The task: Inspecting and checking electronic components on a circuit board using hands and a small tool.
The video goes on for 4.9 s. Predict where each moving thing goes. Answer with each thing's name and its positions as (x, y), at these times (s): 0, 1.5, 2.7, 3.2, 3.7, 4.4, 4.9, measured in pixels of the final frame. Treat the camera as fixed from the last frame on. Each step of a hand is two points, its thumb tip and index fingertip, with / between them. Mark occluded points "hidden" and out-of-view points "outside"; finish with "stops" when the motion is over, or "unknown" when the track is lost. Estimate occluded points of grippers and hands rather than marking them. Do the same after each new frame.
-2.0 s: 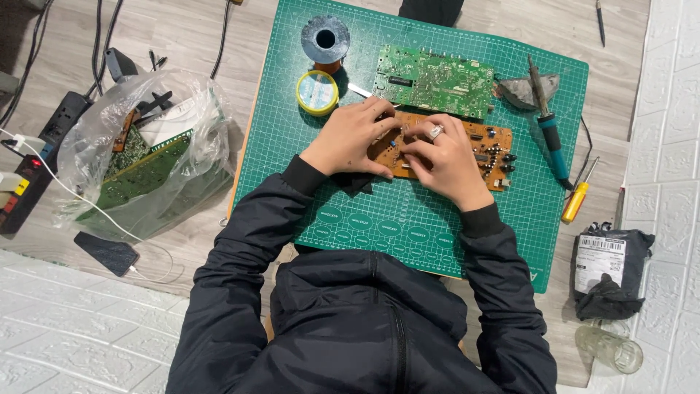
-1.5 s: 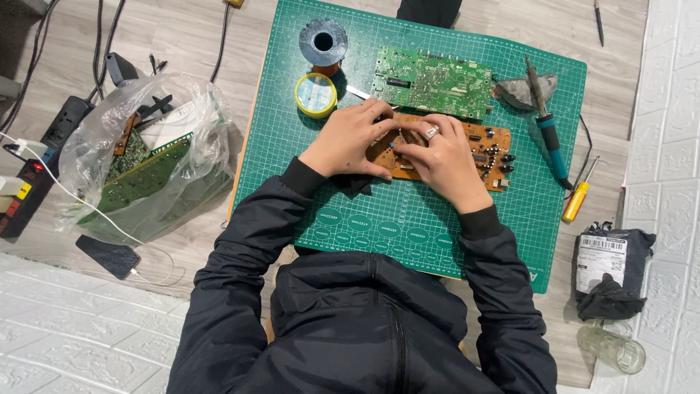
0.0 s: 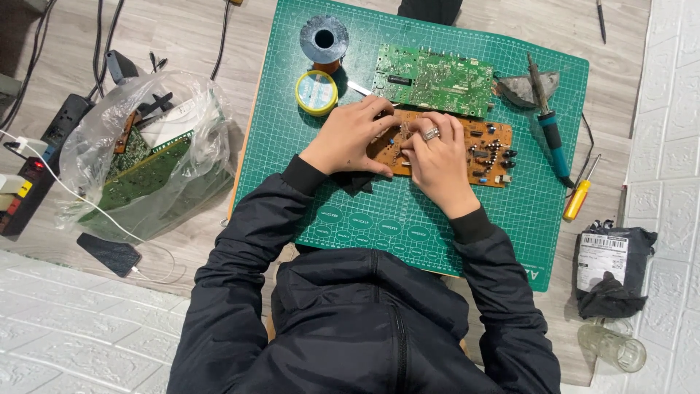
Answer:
left hand: (393, 177)/(392, 124) (393, 176)/(395, 122) (393, 177)/(393, 124) (392, 176)/(392, 125) (388, 178)/(392, 127) (403, 148)/(410, 132) (413, 153)/(418, 136)
right hand: (402, 147)/(408, 147) (405, 146)/(407, 146) (399, 145)/(407, 149) (397, 147)/(407, 150) (396, 149)/(406, 150) (419, 143)/(436, 124) (419, 169)/(434, 129)

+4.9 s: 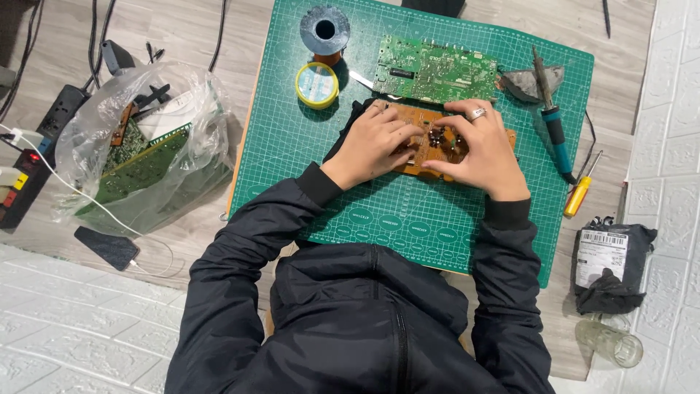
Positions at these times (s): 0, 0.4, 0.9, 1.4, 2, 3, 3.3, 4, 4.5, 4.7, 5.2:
right hand: (421, 164)/(437, 124) (418, 170)/(432, 128) (419, 167)/(431, 129) (425, 150)/(439, 118) (473, 109)/(474, 108) (442, 131)/(445, 133) stops

